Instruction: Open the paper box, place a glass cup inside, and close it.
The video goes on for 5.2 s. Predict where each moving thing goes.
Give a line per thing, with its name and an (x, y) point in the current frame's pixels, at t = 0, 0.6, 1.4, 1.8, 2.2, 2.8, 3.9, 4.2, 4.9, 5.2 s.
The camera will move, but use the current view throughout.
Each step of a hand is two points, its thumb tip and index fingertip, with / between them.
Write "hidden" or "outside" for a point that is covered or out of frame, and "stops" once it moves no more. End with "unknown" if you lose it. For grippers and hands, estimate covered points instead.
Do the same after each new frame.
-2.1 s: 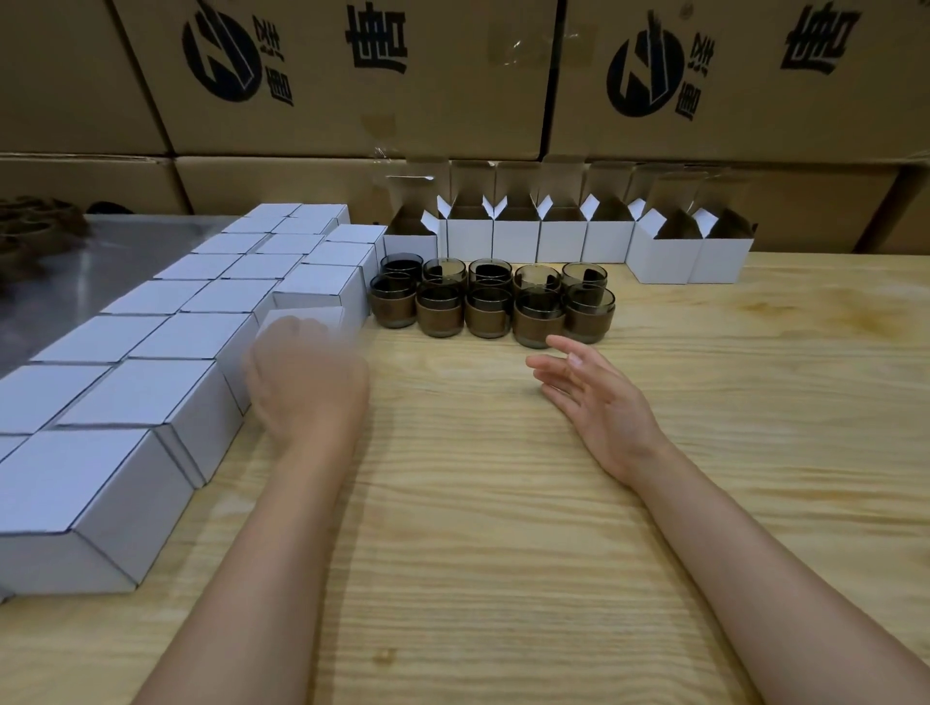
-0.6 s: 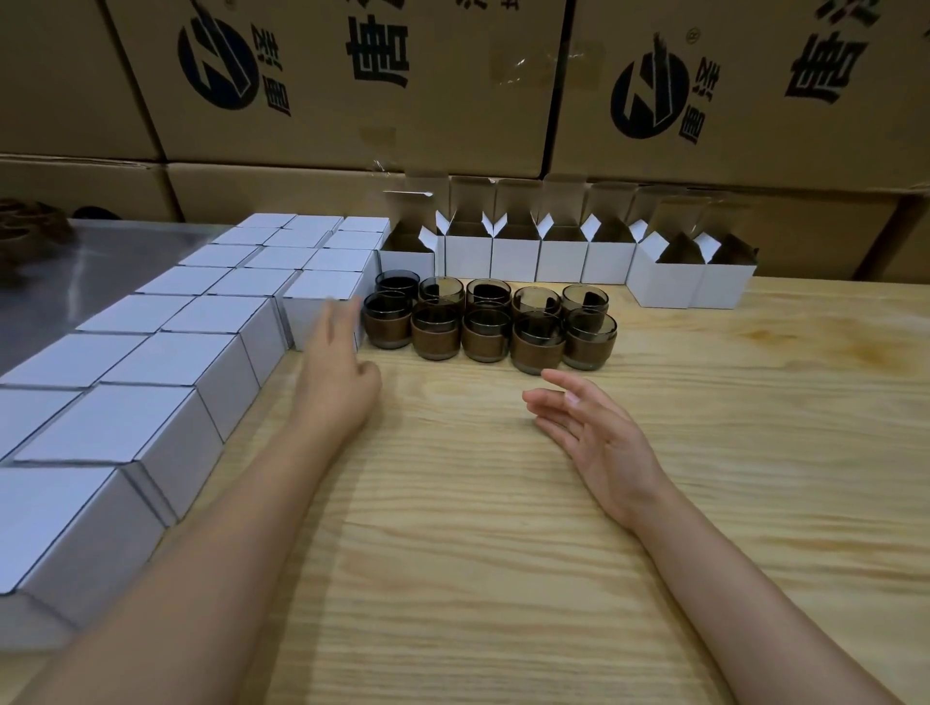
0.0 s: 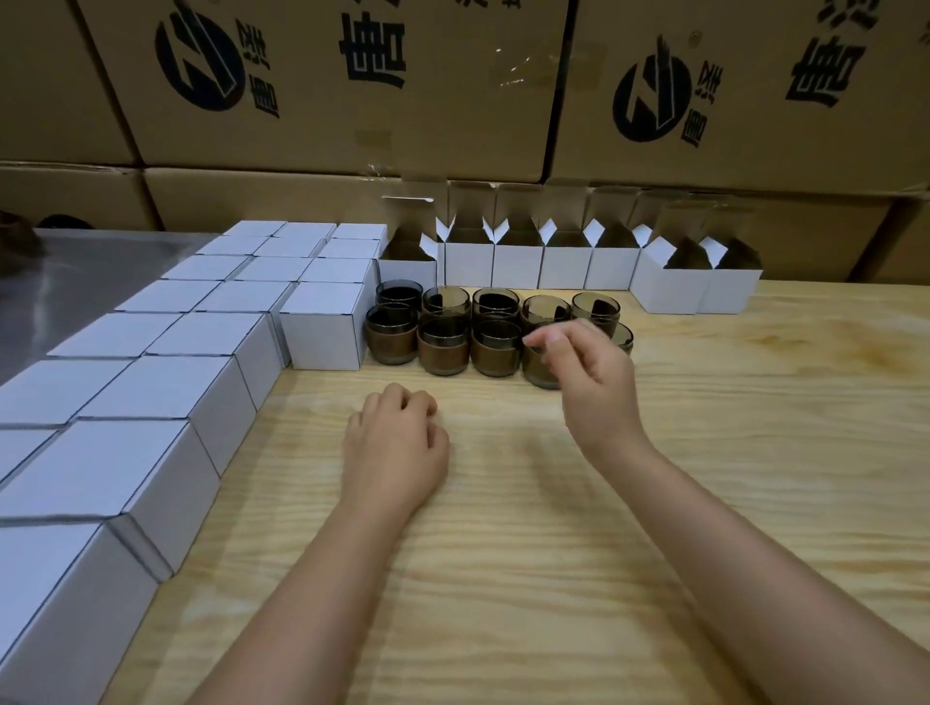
small white paper box: (410, 262) (404, 260) (493, 259) (547, 433) (531, 440) (544, 462) stops
smoked glass cup with brown sleeve: (620, 340) (620, 340) (620, 340) (620, 340) (620, 340) (620, 340) (620, 340) (620, 340) (620, 340) (604, 351)
left hand: (429, 415)/(430, 397) (434, 415)/(434, 396) (431, 415)/(426, 397) (427, 414)/(422, 397) (478, 394)/(444, 359) (545, 433)/(505, 370) (486, 422)/(480, 388) (480, 435)/(511, 370) (541, 459)/(505, 373) (538, 454)/(506, 372)
right hand: (548, 328)/(523, 341) (414, 259)/(418, 257) (539, 238)/(550, 204) (591, 431)/(586, 387) (586, 437)/(569, 407) (592, 413)/(572, 385) (609, 431)/(582, 381) (601, 426)/(568, 369) (644, 396)/(647, 353) (608, 355)/(608, 337)

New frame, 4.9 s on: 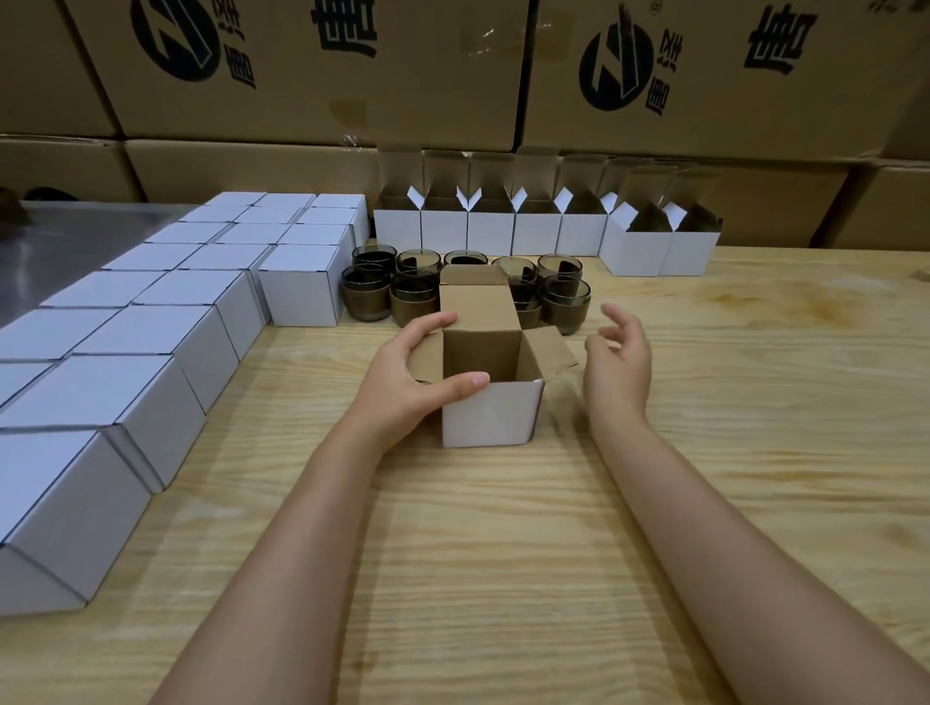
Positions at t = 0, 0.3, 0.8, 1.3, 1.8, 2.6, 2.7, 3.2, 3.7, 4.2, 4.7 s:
smoked glass cup with brown sleeve: (565, 305) (563, 305) (578, 329) (507, 284) (484, 351) (484, 362) (484, 362) (484, 362) (484, 362) (484, 362) hidden
left hand: (489, 383)/(463, 315) (487, 380)/(464, 315) (486, 379)/(464, 314) (485, 379)/(463, 313) (487, 384)/(465, 314) (488, 380)/(465, 313) (486, 380)/(467, 311) (489, 376)/(447, 290) (405, 321)/(446, 313) (468, 352)/(467, 313) (460, 348)/(465, 329)
right hand: (596, 341)/(598, 302) (568, 308)/(569, 293) (562, 314)/(587, 322) (507, 259)/(534, 232) (463, 344)/(475, 318) (560, 264)/(542, 259) (601, 271)/(591, 249) (559, 311)/(509, 319) (515, 344)/(503, 324) (516, 338)/(515, 300) (528, 342)/(507, 340)

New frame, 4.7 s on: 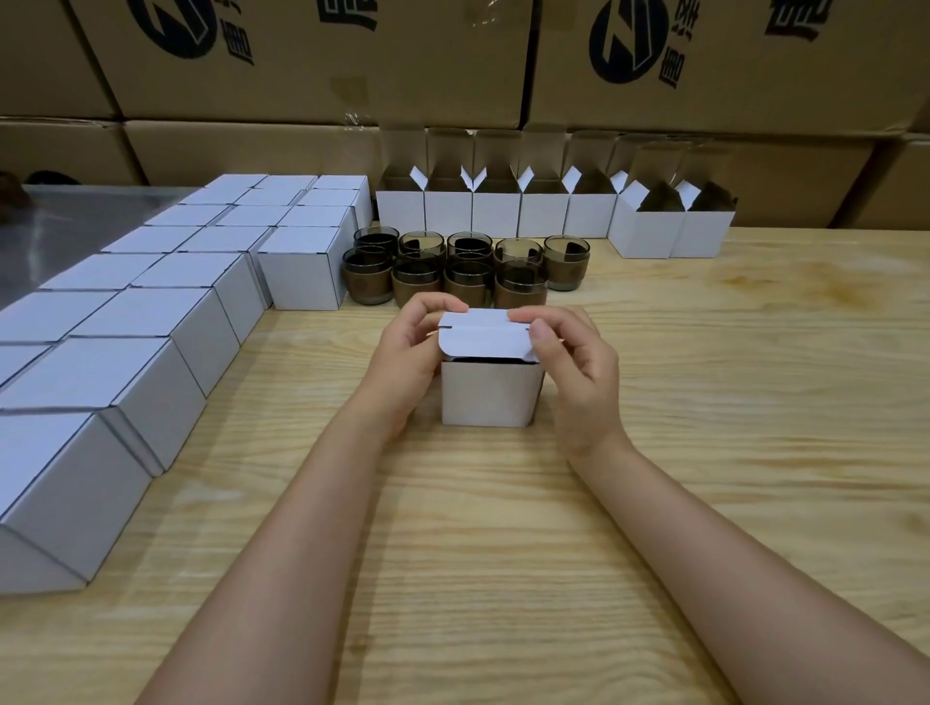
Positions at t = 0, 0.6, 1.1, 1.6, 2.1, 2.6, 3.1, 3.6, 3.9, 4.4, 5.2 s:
small white paper box: (490, 371) (494, 361) (492, 359) (491, 358) (492, 357) (492, 356) (453, 343) (275, 315) (283, 295) stops
left hand: (461, 330)/(467, 310) (451, 324)/(455, 311) (472, 334)/(459, 341) (482, 341)/(448, 348) (466, 342)/(442, 336) (437, 316)/(456, 321) (494, 366)/(465, 352) (301, 332)/(276, 303) (298, 331)/(287, 273) (427, 341)/(427, 299) (474, 371)/(466, 339)
right hand: (531, 323)/(509, 321) (528, 320)/(527, 311) (530, 330)/(524, 305) (524, 337)/(518, 319) (514, 342)/(520, 361) (539, 329)/(523, 328) (532, 321)/(504, 313) (537, 327)/(517, 321) (532, 331)/(513, 325) (529, 336)/(510, 329) (640, 235)/(641, 228)

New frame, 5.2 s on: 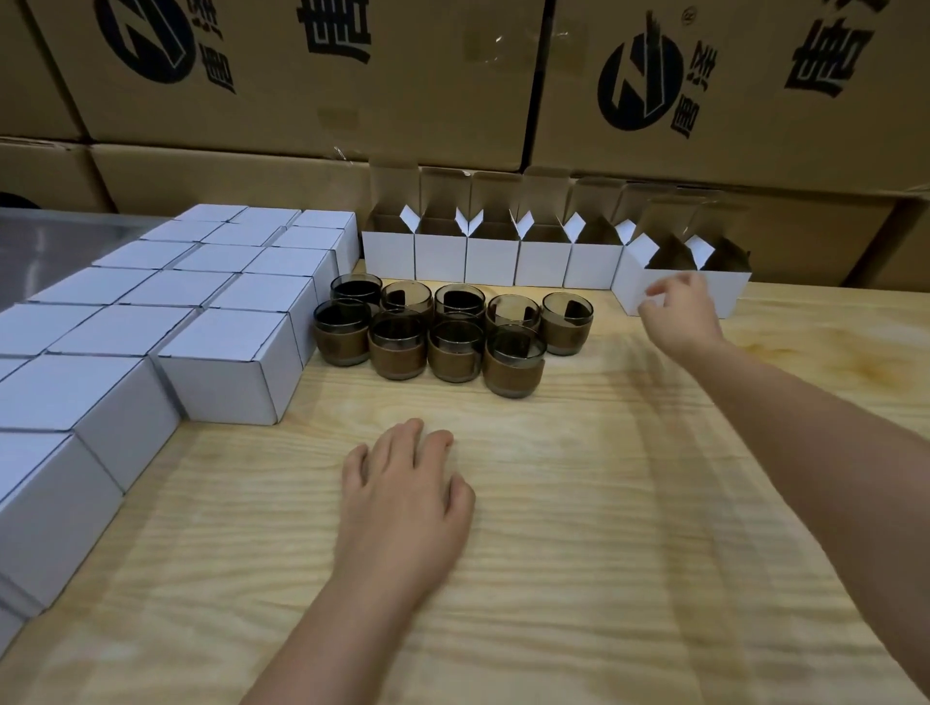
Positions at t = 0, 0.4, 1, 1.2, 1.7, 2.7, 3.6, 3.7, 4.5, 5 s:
small white paper box: (650, 278) (646, 280) (598, 361) (522, 451) (505, 468) (515, 489) (519, 509) (519, 505) (510, 506) (493, 477)
smoked glass cup with brown sleeve: (513, 363) (513, 363) (513, 363) hidden hidden hidden hidden hidden hidden (561, 396)
left hand: (455, 464)/(449, 420) (456, 459)/(451, 415) (529, 502)/(461, 404) (521, 511)/(444, 376) (515, 509)/(474, 410) (495, 430)/(482, 429) (436, 473)/(476, 403) (440, 473)/(478, 405) (511, 521)/(464, 400) (489, 486)/(440, 379)
right hand: (649, 298)/(649, 288) (659, 284)/(664, 278) (604, 363)/(614, 382) (514, 451)/(526, 466) (519, 450)/(514, 427) (589, 442)/(585, 444) (585, 454)/(544, 384) (581, 442)/(541, 387) (564, 366)/(560, 342) (563, 403)/(577, 399)

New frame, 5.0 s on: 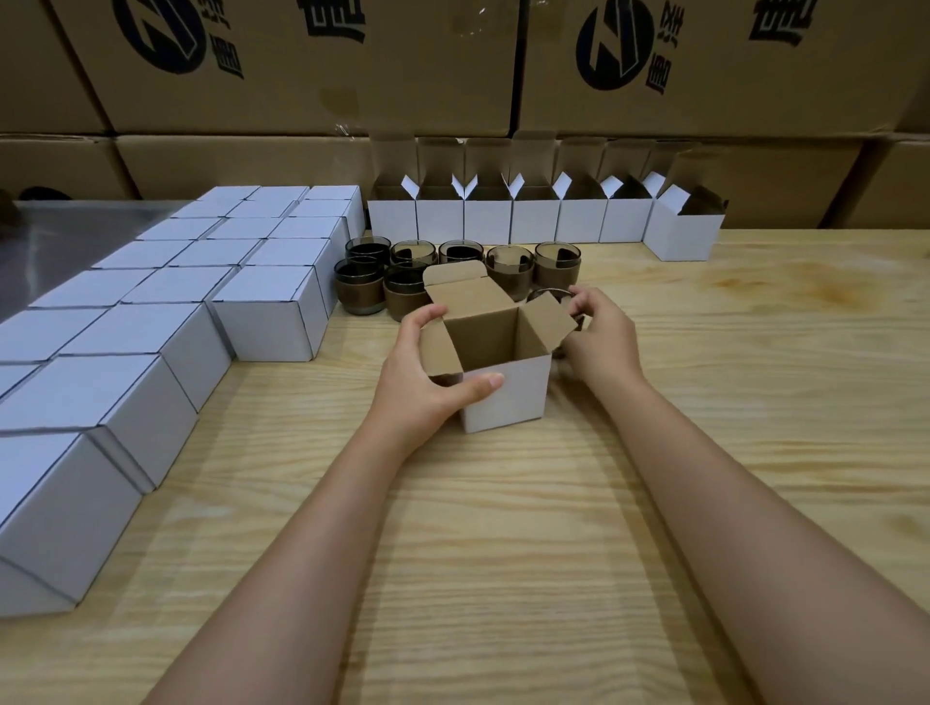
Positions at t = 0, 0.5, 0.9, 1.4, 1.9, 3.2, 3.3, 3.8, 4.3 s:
smoked glass cup with brown sleeve: (554, 318) (598, 302) (540, 253) (502, 334) (496, 349) (509, 343) (509, 343) (509, 343) hidden
left hand: (496, 380)/(450, 305) (501, 377)/(450, 302) (508, 383)/(459, 306) (507, 387)/(462, 307) (510, 386)/(465, 307) (508, 382)/(485, 329) (508, 381)/(489, 333) (502, 377)/(493, 332) (499, 380)/(452, 333)
right hand: (556, 328)/(567, 320) (593, 274)/(629, 282) (549, 226)/(572, 220) (494, 328)/(499, 308) (499, 348)/(514, 360) (521, 330)/(509, 292) (523, 330)/(517, 281) (557, 318)/(504, 301) (522, 329)/(518, 315)

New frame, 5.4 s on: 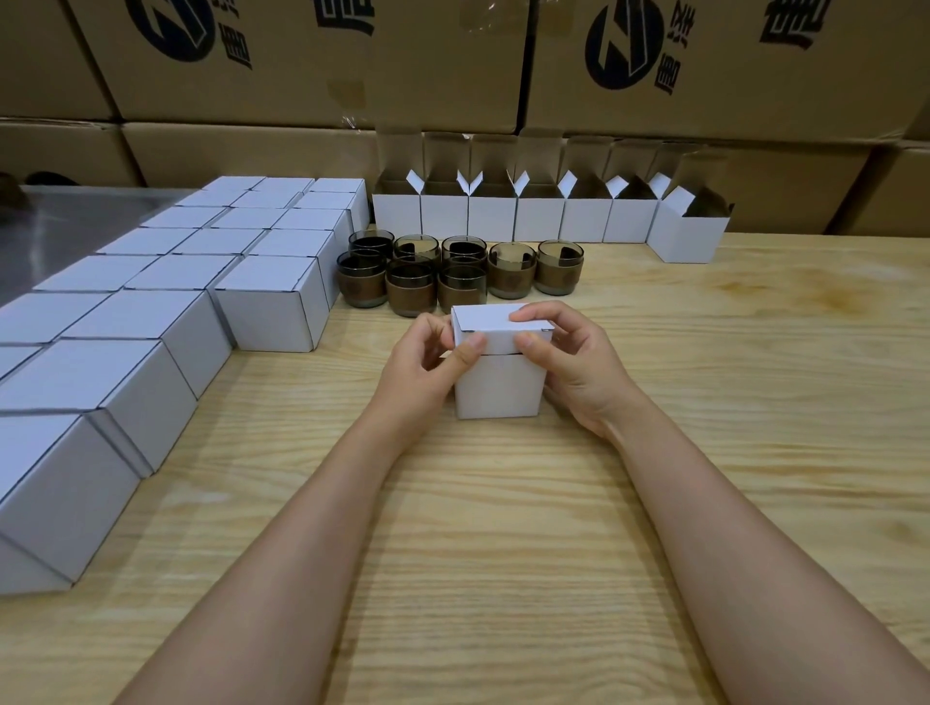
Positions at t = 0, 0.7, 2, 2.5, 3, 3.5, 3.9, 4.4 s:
small white paper box: (500, 363) (498, 365) (249, 335) (236, 345) stops
small white paper box: (687, 227) (687, 227) (687, 227) (687, 227) (687, 227) (682, 226) (674, 231) (509, 309)
left hand: (478, 335)/(452, 350) (479, 342)/(453, 328) (265, 344)/(243, 337) (442, 370)/(459, 349) (485, 381)/(478, 344) (485, 370)/(481, 342) (491, 379)/(483, 351) (516, 397)/(444, 296)
right hand: (515, 341)/(514, 322) (520, 343)/(508, 341) (534, 320)/(501, 306) (529, 321)/(499, 310) (619, 268)/(601, 259) (680, 242)/(691, 228) (692, 219)/(688, 229) (529, 321)/(525, 323)

